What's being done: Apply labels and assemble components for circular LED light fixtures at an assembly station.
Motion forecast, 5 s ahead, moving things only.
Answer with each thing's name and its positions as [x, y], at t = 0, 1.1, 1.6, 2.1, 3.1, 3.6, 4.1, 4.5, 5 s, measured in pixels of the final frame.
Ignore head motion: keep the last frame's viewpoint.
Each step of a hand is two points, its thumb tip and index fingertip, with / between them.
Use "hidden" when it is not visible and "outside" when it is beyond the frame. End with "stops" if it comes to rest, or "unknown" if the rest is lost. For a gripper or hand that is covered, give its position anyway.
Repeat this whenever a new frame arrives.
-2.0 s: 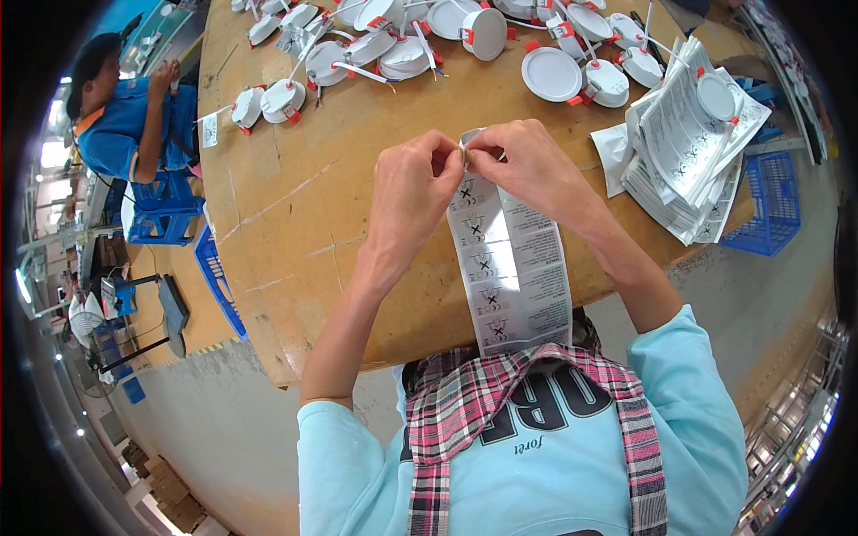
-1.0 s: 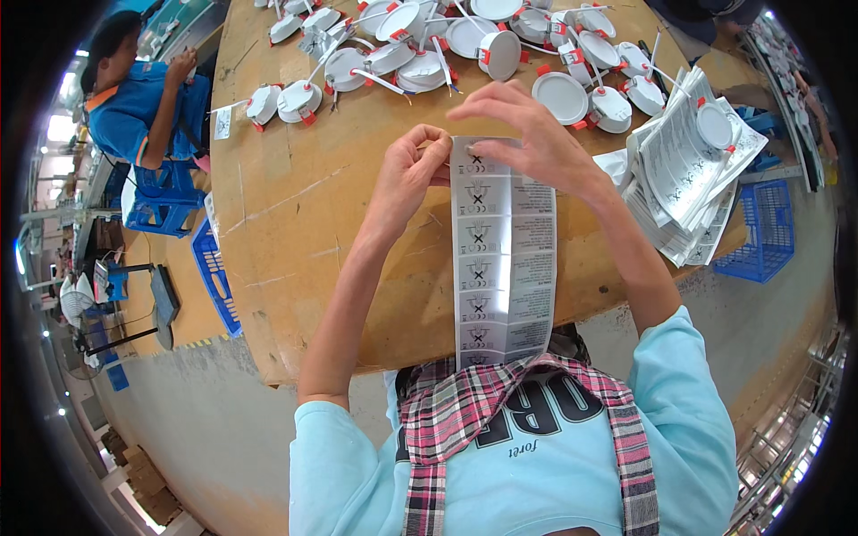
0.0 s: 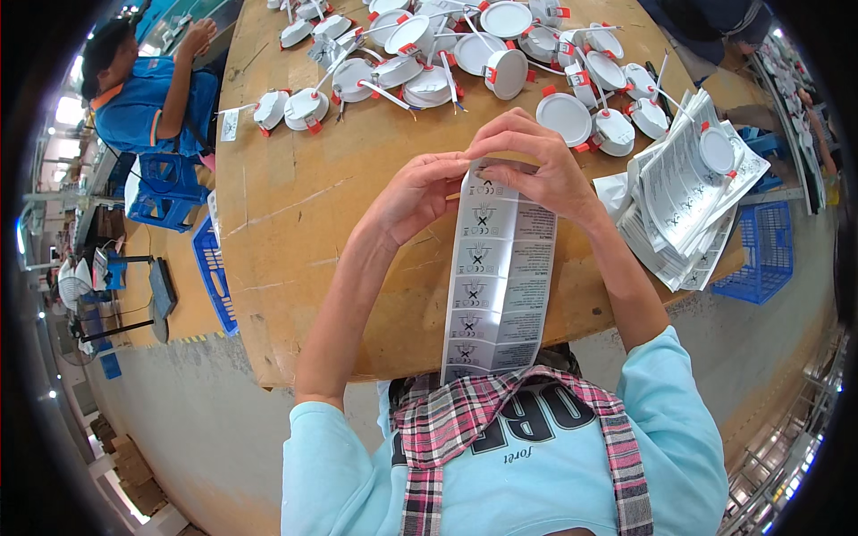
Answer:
silver printed label: [501, 176] [557, 190] [549, 167] [580, 160] [445, 222] [401, 213] [391, 187] [386, 171] [388, 169]
white round LED fixture with cable: [505, 74] [505, 74] [505, 74] [504, 75] [393, 246] stops
left hand: [464, 160]/[484, 162] [548, 199]/[524, 162] [525, 161]/[519, 153] [487, 91]/[484, 63] [337, 246]/[344, 184] [387, 225]/[384, 220] [374, 187]/[376, 191] [368, 170]/[371, 169] [366, 169]/[368, 169]
right hand: [487, 178]/[475, 159] [553, 154]/[543, 117] [571, 174]/[569, 171] [605, 174]/[603, 170] [441, 210]/[445, 204] [420, 213]/[420, 200] [414, 169]/[419, 162] [405, 153]/[403, 144] [404, 147]/[403, 128]

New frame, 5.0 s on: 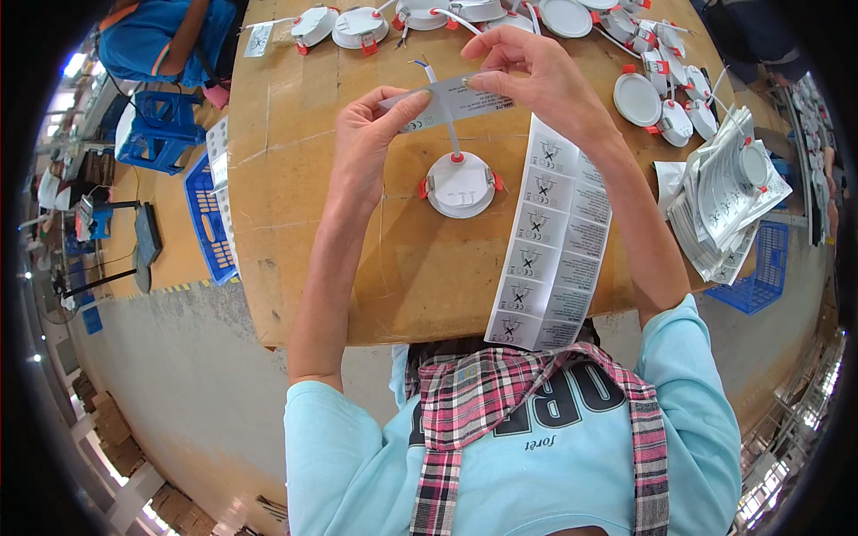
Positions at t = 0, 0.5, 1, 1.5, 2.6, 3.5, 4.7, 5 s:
silver printed label: [446, 103] [450, 104] [449, 109] [447, 106] [449, 116] [461, 112] [468, 94] [467, 92]
left hand: [421, 99]/[421, 100] [422, 97]/[426, 98] [431, 99]/[437, 99] [440, 96]/[443, 99] [469, 178]/[461, 161] [456, 99]/[478, 82] [440, 90]/[461, 86] [438, 91]/[459, 85]
right hand: [473, 82]/[471, 63] [480, 82]/[482, 61] [460, 78]/[458, 70] [466, 99]/[454, 92] [490, 118]/[484, 101] [489, 115]/[493, 99] [497, 88]/[490, 79] [495, 84]/[485, 70]

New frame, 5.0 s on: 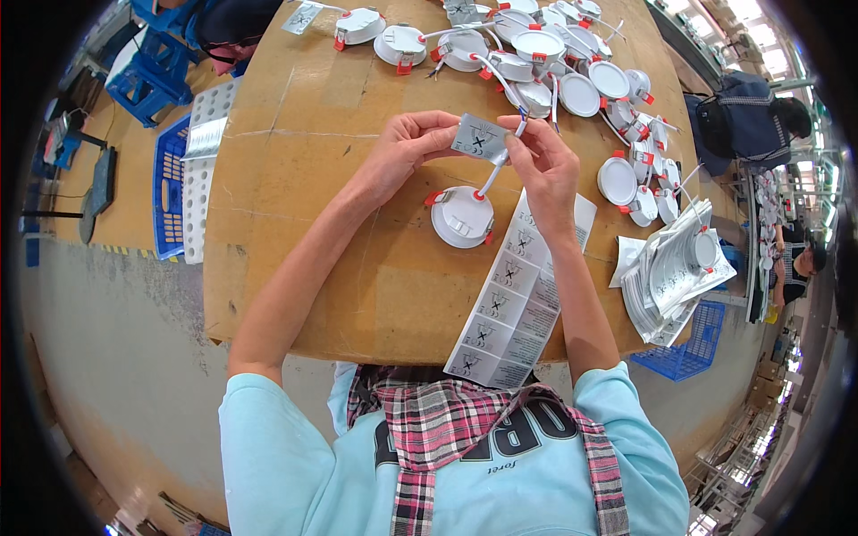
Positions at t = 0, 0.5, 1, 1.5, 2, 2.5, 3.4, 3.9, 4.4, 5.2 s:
silver printed label: [481, 139] [481, 138] [479, 136] [477, 139] [477, 142] [480, 146] [495, 146] [482, 157] [476, 164] [473, 167]
white round LED fixture with cable: [463, 217] [461, 216] [462, 217] [460, 221] [460, 222] [466, 225] [479, 222] [467, 238] [467, 243] [461, 247]
left hand: [457, 131]/[474, 131] [456, 128]/[473, 129] [452, 120]/[470, 121] [466, 135]/[470, 134] [467, 135]/[471, 142] [463, 122]/[468, 129] [488, 247]/[487, 194] [469, 166]/[445, 148] [455, 145]/[460, 154] [437, 121]/[453, 134]
right hand: [509, 140]/[504, 125] [509, 138]/[505, 123] [507, 138]/[507, 127] [505, 139]/[504, 130] [500, 137]/[497, 135] [498, 140]/[497, 136] [510, 142]/[506, 164] [499, 147]/[502, 174] [502, 148]/[499, 182] [498, 154]/[493, 172]

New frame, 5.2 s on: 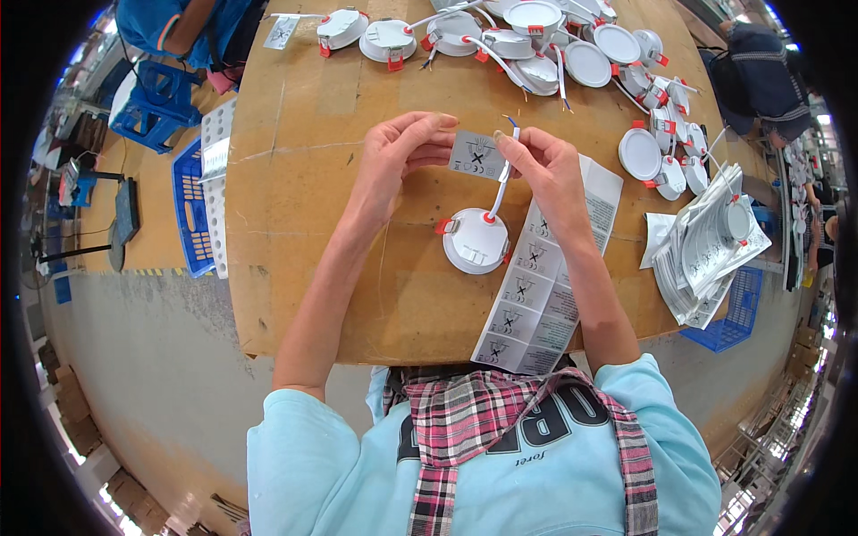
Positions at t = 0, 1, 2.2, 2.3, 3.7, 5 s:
silver printed label: [477, 155] [470, 162] [462, 165] [463, 165] [464, 148] [469, 147]
left hand: [431, 115]/[452, 124] [443, 162]/[443, 169] [439, 183]/[443, 190] [439, 183]/[443, 191] [451, 163]/[461, 174] [455, 164]/[466, 174]
right hand: [501, 139]/[501, 158] [491, 141]/[489, 162] [479, 138]/[480, 158] [478, 138]/[479, 157] [483, 180]/[490, 179] [488, 177]/[494, 176]

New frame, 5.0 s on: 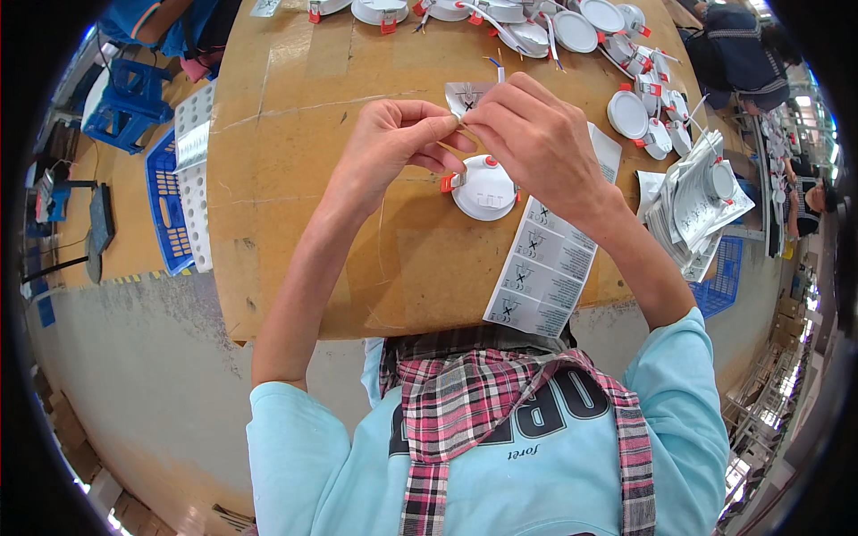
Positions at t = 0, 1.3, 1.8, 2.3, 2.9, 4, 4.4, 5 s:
white round LED fixture with cable: [484, 188] [483, 187] [484, 190] [455, 201] [455, 165] [459, 182] [459, 176] [452, 175]
left hand: [454, 116]/[463, 128] [454, 116]/[459, 132] [455, 119]/[456, 131] [448, 125]/[449, 136] [456, 117]/[443, 116] [437, 110]/[432, 111] [442, 113]/[436, 113] [455, 119]/[451, 115]
right hand: [487, 129]/[493, 129] [484, 130]/[496, 130] [480, 120]/[483, 117] [463, 120]/[468, 116] [485, 103]/[489, 104] [486, 111]/[486, 112] [471, 109]/[483, 107] [464, 116]/[471, 119]

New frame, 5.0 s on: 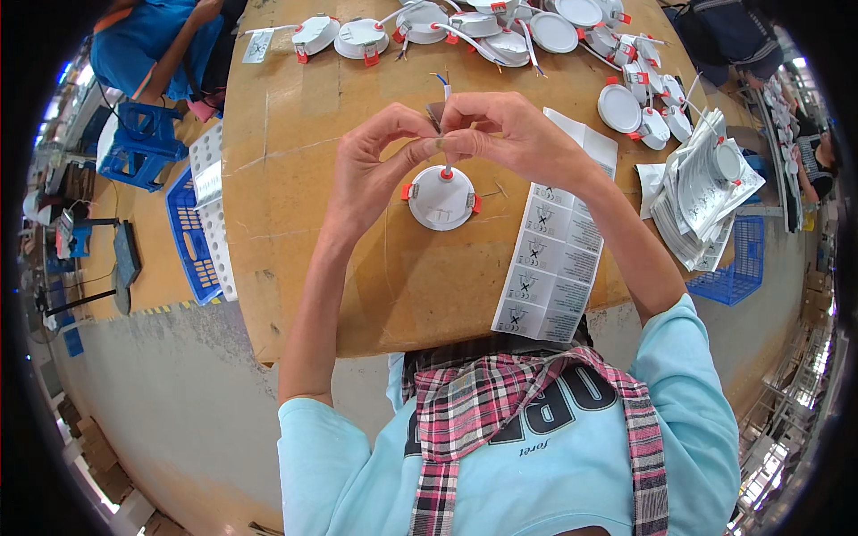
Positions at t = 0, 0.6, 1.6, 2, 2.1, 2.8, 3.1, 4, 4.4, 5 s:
silver printed label: [437, 121] [441, 138] [446, 135] [451, 146] [453, 149] [438, 132] [447, 132] [454, 126] [460, 139] [456, 137]
white round LED fixture with cable: [441, 197] [444, 208] [444, 208] [447, 210] [447, 214] [452, 186] [452, 188] [458, 191] [446, 211] [455, 210]
left hand: [436, 144]/[433, 140] [422, 149]/[420, 146] [442, 143]/[437, 146] [441, 156]/[433, 153] [437, 154]/[428, 152] [412, 137]/[410, 141] [431, 141]/[426, 145] [398, 120]/[399, 128] [384, 114]/[399, 115] [464, 178]/[438, 155]
right hand: [442, 141]/[453, 141] [464, 148]/[466, 143] [451, 159]/[466, 148] [466, 163]/[471, 157] [469, 160]/[475, 156] [483, 158]/[484, 146] [452, 172]/[477, 131] [516, 129]/[505, 141] [511, 150]/[503, 161] [476, 183]/[474, 161]

